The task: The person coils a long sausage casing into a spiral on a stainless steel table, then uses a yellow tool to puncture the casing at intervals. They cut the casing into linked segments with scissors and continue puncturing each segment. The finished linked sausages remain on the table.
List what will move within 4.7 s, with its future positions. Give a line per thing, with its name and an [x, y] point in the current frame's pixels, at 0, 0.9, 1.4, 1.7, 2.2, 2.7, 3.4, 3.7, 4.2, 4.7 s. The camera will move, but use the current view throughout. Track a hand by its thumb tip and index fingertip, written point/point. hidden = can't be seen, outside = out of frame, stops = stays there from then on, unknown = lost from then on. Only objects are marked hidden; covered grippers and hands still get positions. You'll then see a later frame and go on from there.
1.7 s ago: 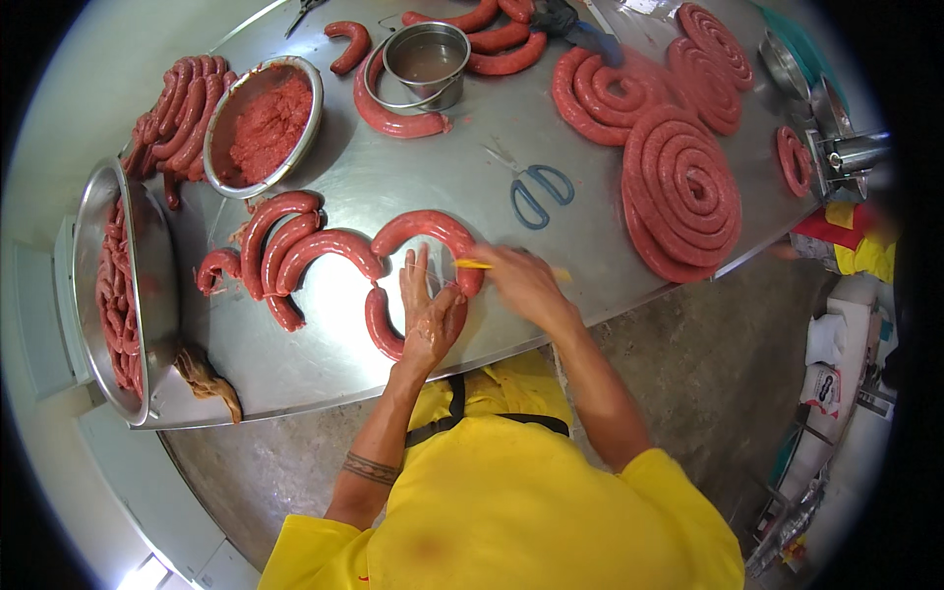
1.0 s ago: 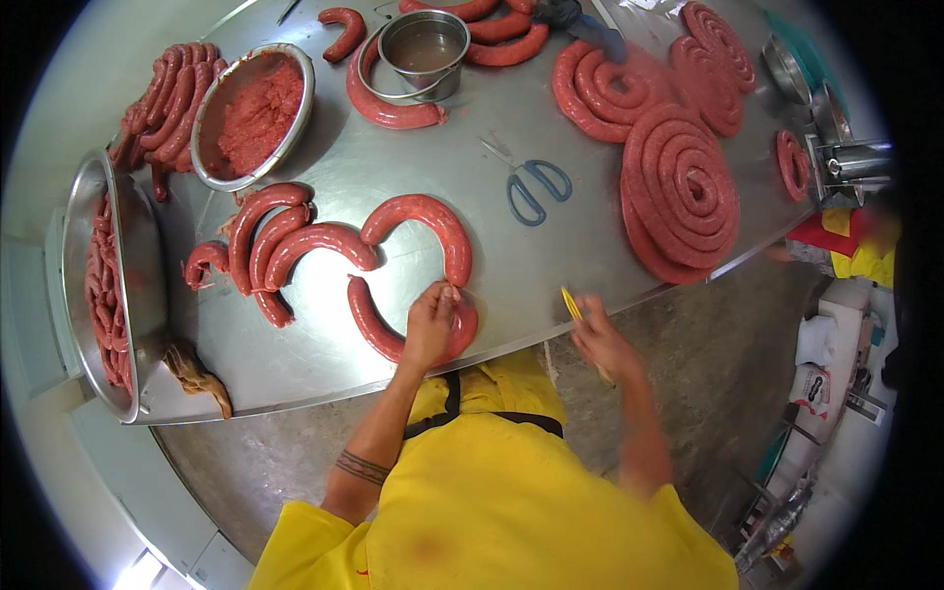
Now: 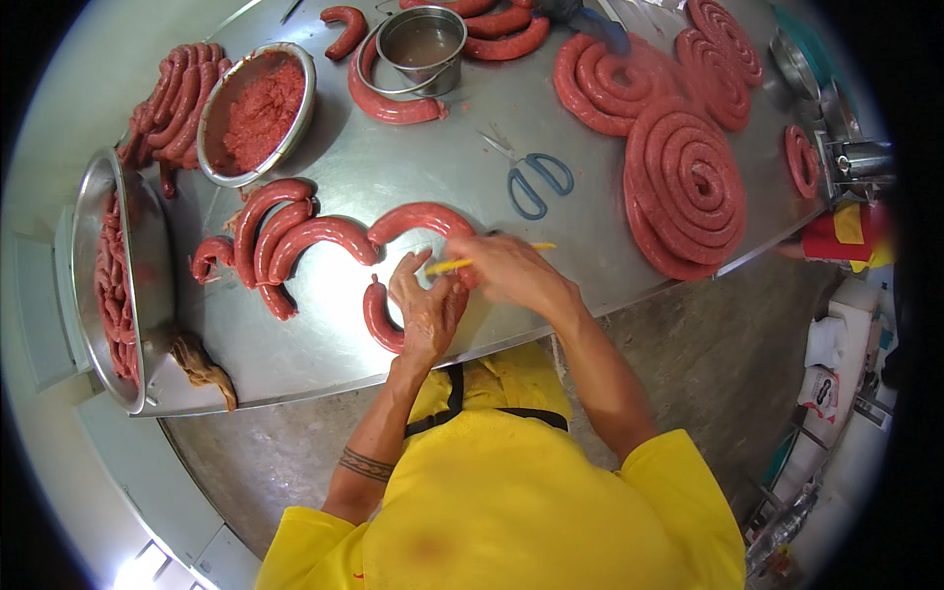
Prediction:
yellow twine needle: [491, 257] [770, 142] [479, 235] [532, 219] [568, 337] [390, 337] [385, 304] [372, 293] [423, 298] [419, 276]
long curved sausage link: [401, 344] [384, 336] [393, 377] [361, 270] [363, 222] [364, 239] [387, 233] [366, 258] [361, 289] [361, 289]
curved sausage link: [435, 217] [442, 285] [447, 244] [474, 208] stops
left hand: [448, 287]/[448, 282] [474, 361]/[475, 347] [408, 390]/[414, 365] [367, 293]/[343, 268] [330, 300]/[343, 300] [347, 353]/[338, 346] [375, 331]/[386, 343] [334, 377]/[338, 389] [66, 317]/[79, 289] [209, 356]/[191, 351]
right hand: [486, 280]/[482, 267] [751, 136]/[736, 130] [457, 255]/[464, 215] [512, 233]/[518, 198] [545, 329]/[548, 327] [371, 329]/[375, 336] [358, 313]/[376, 293] [341, 300]/[363, 285] [398, 294]/[409, 295] [399, 275]/[411, 252]

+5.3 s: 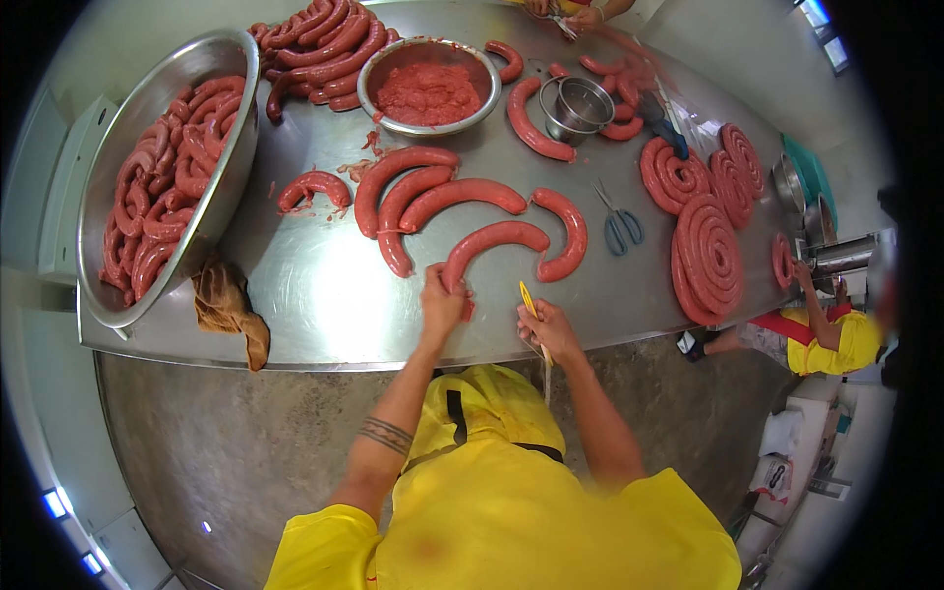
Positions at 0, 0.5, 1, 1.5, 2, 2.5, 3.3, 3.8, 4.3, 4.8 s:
yellow twine needle: [535, 322] [470, 341] [489, 350] [486, 332] [445, 363] [552, 155] [429, 312] [476, 275] [595, 331] [389, 315]
long curved sausage link: [487, 237] [477, 243] [487, 248] [488, 244] [482, 245] [496, 249] [468, 268] [485, 258] [473, 271] [449, 279]
left hand: [467, 284]/[451, 273] [437, 327]/[439, 338] [476, 315]/[493, 331] [456, 277]/[466, 287] [452, 296]/[456, 312] [477, 318]/[481, 325] [407, 304]/[413, 301] [444, 304]/[442, 309] [415, 310]/[424, 319] [384, 320]/[390, 313]
right hand: [519, 310]/[521, 317] [454, 321]/[449, 331] [471, 336]/[470, 347] [468, 327]/[471, 327] [432, 354]/[420, 359] [554, 138]/[542, 140] [408, 317]/[396, 309] [472, 253]/[460, 253] [577, 317]/[570, 318] [380, 321]/[371, 313]

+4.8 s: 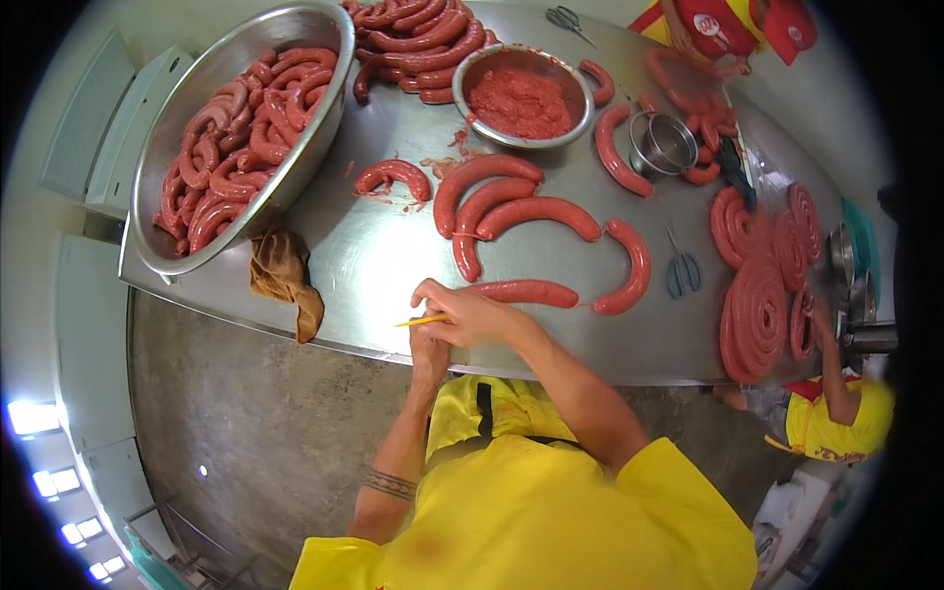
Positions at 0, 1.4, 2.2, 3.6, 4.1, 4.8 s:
yellow twine needle: [450, 316] [742, 318] [492, 278] [667, 344] stops
blue-handled scissors: [680, 261] [680, 261] [680, 261] [680, 261] [676, 271] [466, 259]
long curved sausage link: [513, 291] [509, 283] [512, 253] [533, 244] stops
left hand: [443, 319]/[450, 313] [462, 333]/[454, 344] [469, 346]/[479, 361] [474, 231]/[455, 216] [445, 262]/[444, 257] [436, 228]/[430, 233]
right hand: [441, 320]/[432, 311] [771, 297]/[758, 297] [466, 280]/[484, 276] [675, 283]/[697, 272] [662, 296]/[676, 288] [480, 273]/[457, 300]

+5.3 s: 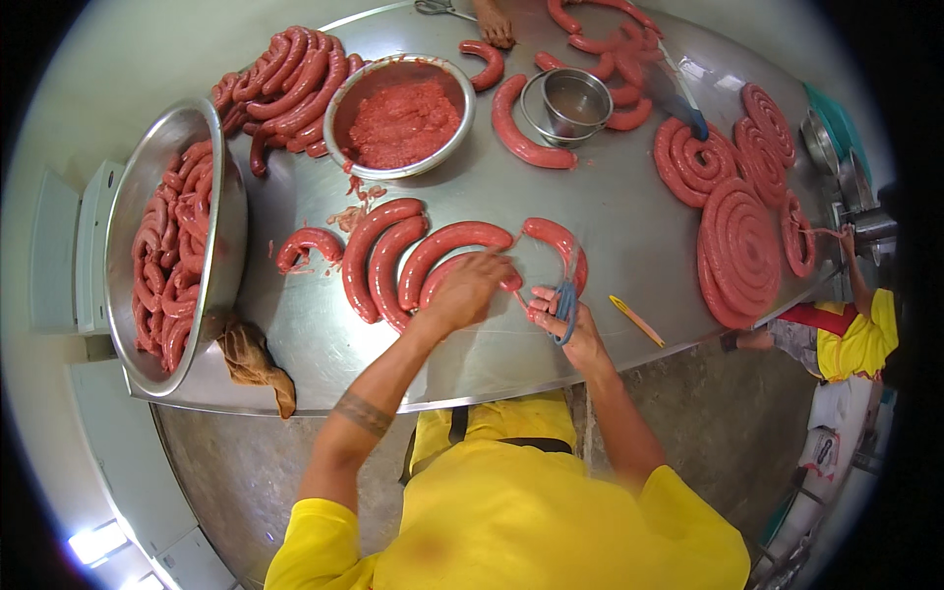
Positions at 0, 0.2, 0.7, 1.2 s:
blue-handled scissors: [568, 292] [569, 316] [518, 323] [632, 246]
long curved sausage link: [460, 267] [447, 274] [435, 327] [438, 337]
left hand: [484, 294]/[503, 276] [507, 296]/[516, 281] [490, 298]/[484, 288] [439, 259]/[433, 249]
right hand: [538, 318]/[544, 310] [547, 345]/[550, 343] [531, 334]/[510, 354] [627, 273]/[640, 269]

